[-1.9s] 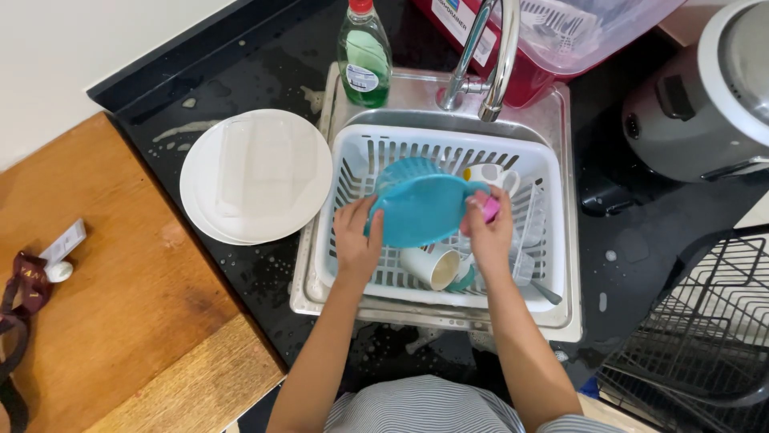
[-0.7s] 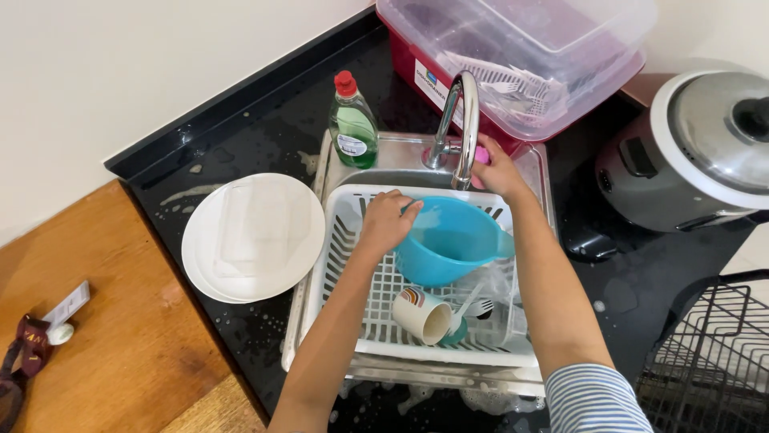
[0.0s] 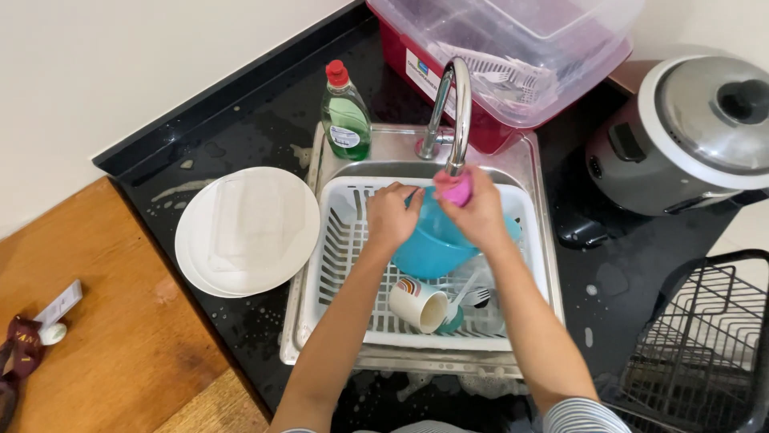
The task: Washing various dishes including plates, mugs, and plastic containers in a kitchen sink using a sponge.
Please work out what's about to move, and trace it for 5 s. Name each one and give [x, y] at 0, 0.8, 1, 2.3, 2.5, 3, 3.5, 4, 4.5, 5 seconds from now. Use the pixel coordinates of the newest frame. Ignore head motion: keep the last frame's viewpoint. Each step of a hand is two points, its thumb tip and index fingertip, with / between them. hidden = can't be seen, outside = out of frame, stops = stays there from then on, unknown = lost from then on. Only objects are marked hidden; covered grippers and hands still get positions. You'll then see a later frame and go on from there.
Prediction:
blue plastic pitcher: [433, 241] [432, 241] [433, 244] [427, 232] [430, 229] [427, 226] [429, 227] [414, 226] [430, 239] [420, 196]
pink sponge: [454, 189] [436, 197] [439, 190] [458, 229] [458, 189] [471, 159] [462, 145] [491, 173] [514, 226] [501, 246]
chrome faucet lever: [446, 138] [446, 138] [446, 138] [446, 138] [446, 138] [446, 138] [448, 139] [470, 160] stops
left hand: [424, 193]/[421, 192] [410, 192]/[415, 185] [423, 192]/[422, 181] [390, 191]/[392, 205] [395, 194]/[394, 206] [383, 206]/[382, 205] [380, 217]/[380, 215] [358, 219]/[363, 229] [391, 227]/[373, 248] [480, 275]/[457, 261]
right hand: [436, 195]/[455, 164] [439, 197]/[438, 176] [447, 179]/[453, 181] [461, 241]/[445, 227] [451, 204]/[465, 180] [462, 155]/[465, 148] [462, 147]/[455, 141] [495, 164]/[495, 151] [526, 219]/[532, 205] [510, 238]/[515, 227]

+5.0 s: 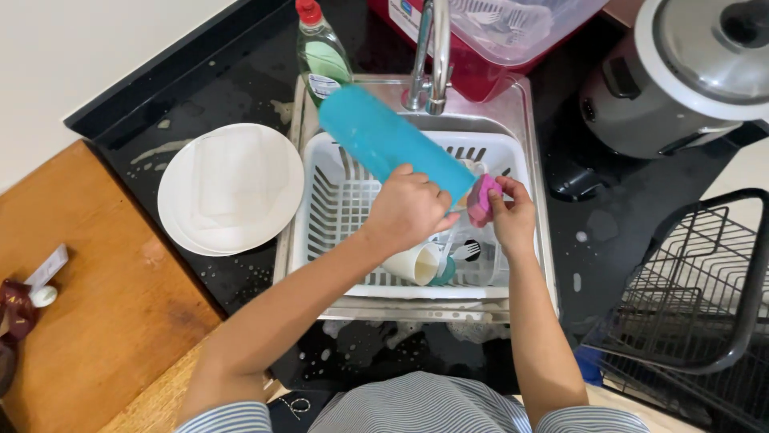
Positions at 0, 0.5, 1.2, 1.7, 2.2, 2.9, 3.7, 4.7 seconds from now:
blue plastic pitcher: [390, 142] [405, 130] [404, 197] [408, 203] [411, 232] [326, 150] [239, 67] [239, 47]
pink sponge: [483, 200] [478, 202] [416, 236] [424, 238] [457, 179] [354, 223] [354, 174] [429, 208]
left hand: [453, 223]/[430, 210] [439, 240]/[419, 235] [408, 234]/[386, 240] [364, 209]/[352, 228] [342, 242]/[338, 256] [288, 218]/[318, 230] [255, 89]/[277, 96] [366, 176]/[350, 157]
right hand: [492, 190]/[497, 180] [482, 202]/[491, 184] [424, 223]/[419, 210] [424, 235]/[414, 226] [451, 195]/[462, 176] [364, 233]/[366, 218] [362, 174]/[365, 162] [456, 192]/[435, 189]

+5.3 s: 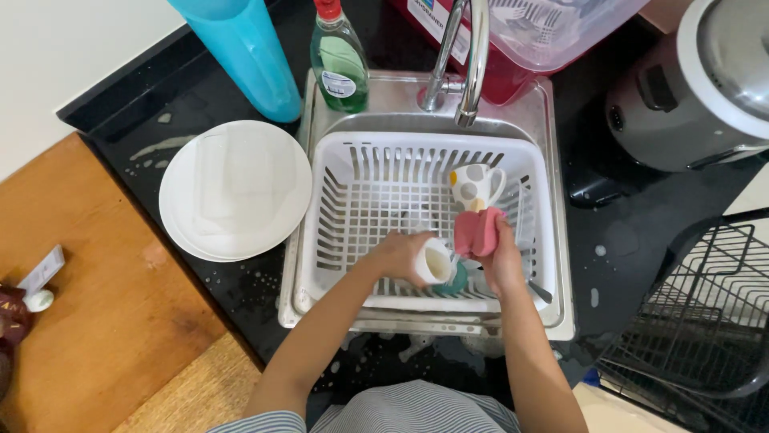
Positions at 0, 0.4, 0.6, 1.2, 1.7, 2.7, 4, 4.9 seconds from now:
pink sponge: [477, 232] [472, 226] [455, 217] [405, 207] [432, 203] [400, 233] [418, 234] [422, 212]
white mug with rainbow print: [429, 261] [399, 251] [398, 246] [401, 228] [401, 226] [401, 232] [400, 217] [390, 217]
left hand: [421, 291]/[432, 236] [417, 240]/[403, 247] [413, 246]/[403, 239] [415, 257]/[396, 198] [405, 258]/[394, 201] [401, 259]/[397, 205] [389, 227]/[399, 197] [385, 237]/[386, 221]
right hand: [503, 218]/[482, 213] [483, 215]/[485, 209] [464, 207]/[462, 205] [410, 207]/[404, 209] [439, 223]/[443, 206] [399, 220]/[391, 216] [428, 217]/[416, 201] [408, 232]/[410, 219]

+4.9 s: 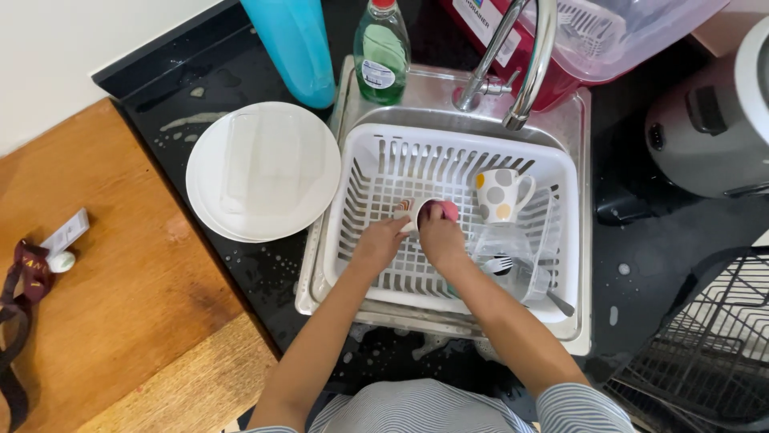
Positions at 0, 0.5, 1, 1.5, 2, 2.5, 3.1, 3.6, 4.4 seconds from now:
pink sponge: [445, 213] [420, 221] [435, 241] [378, 210] [330, 149] [308, 152] [344, 171] [472, 208] [481, 179]
white mug with rainbow print: [417, 215] [411, 219] [422, 214] [312, 183] [203, 96] [227, 93] [230, 66] stops
gray and yellow polka-dot mug: [501, 195] [501, 195] [501, 195] [501, 195] [501, 195] [501, 195] [501, 195] [501, 195] [507, 177]
left hand: [407, 235]/[409, 219] [402, 233]/[397, 228] [399, 243]/[399, 235] [299, 225]/[297, 213] [210, 129]/[210, 127] [230, 114]/[226, 111] [236, 125]/[213, 105] [430, 233]/[431, 218] [463, 213]/[462, 197]
right hand: [429, 232]/[431, 219] [429, 222]/[426, 222] [448, 224]/[439, 212] [380, 191]/[362, 198] [332, 150]/[334, 136] [304, 166]/[308, 141] [343, 180]/[348, 136] [467, 205]/[494, 180] [490, 170]/[481, 172]

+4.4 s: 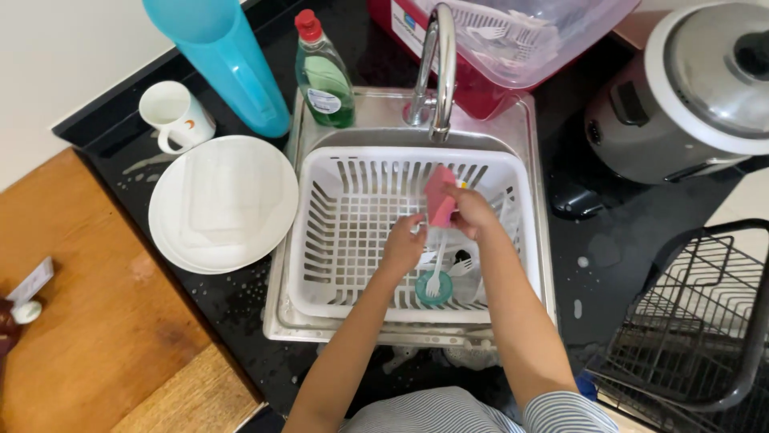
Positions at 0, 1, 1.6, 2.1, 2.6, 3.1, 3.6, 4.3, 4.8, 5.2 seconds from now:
pink sponge: [440, 196] [423, 247] [386, 235] [389, 251] [388, 250] [388, 250] [433, 232] [422, 206] [406, 221] [422, 219]
gray and yellow polka-dot mug: [464, 192] [391, 235] [388, 263] [380, 257] [387, 251] [387, 244] [397, 235] [401, 232] [397, 234] [413, 250]
left hand: [425, 231]/[423, 215] [377, 218]/[379, 220] [369, 258]/[372, 246] [357, 243]/[362, 233] [364, 230]/[371, 221] [362, 229]/[369, 217] [369, 228]/[370, 220] [373, 237]/[371, 227] [392, 247]/[385, 234] [411, 251]/[402, 253]
right hand: [446, 187]/[439, 190] [437, 246]/[426, 234] [388, 244]/[394, 240] [403, 262]/[389, 255] [385, 266]/[379, 249] [385, 245]/[382, 245] [434, 233]/[438, 216] [417, 206]/[422, 185] [403, 239]/[399, 231] [411, 223]/[415, 213]

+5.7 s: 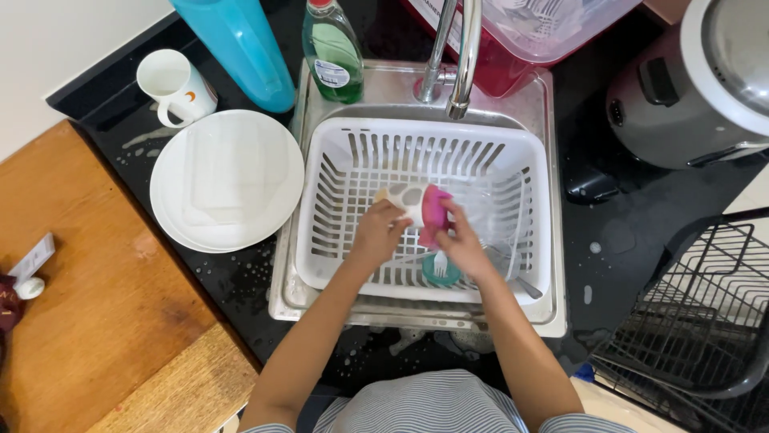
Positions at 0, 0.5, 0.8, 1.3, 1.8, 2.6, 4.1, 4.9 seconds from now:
pink sponge: [434, 214] [427, 233] [420, 223] [434, 214] [382, 192] [221, 217] [477, 229] [505, 222]
gray and yellow polka-dot mug: [404, 204] [409, 209] [396, 208] [391, 222] [270, 195] [146, 152] [115, 117] [115, 117]
clear plastic container: [493, 226] [493, 226] [493, 226] [493, 226] [493, 226] [493, 226] [493, 226] [489, 167]
small round black lid: hidden hidden hidden hidden [455, 237] [455, 237] [455, 237] [473, 212]
left hand: [409, 221]/[405, 216] [399, 227]/[397, 220] [387, 228]/[381, 221] [391, 254]/[386, 243] [239, 241]/[238, 233] [151, 181]/[160, 176] [437, 267]/[438, 259] [458, 218]/[460, 202]
right hand: [437, 233]/[440, 203] [429, 246]/[424, 225] [437, 241]/[429, 221] [433, 221]/[442, 222] [394, 198]/[392, 192] [233, 233]/[223, 204] [475, 236]/[486, 232] [515, 235]/[520, 221]

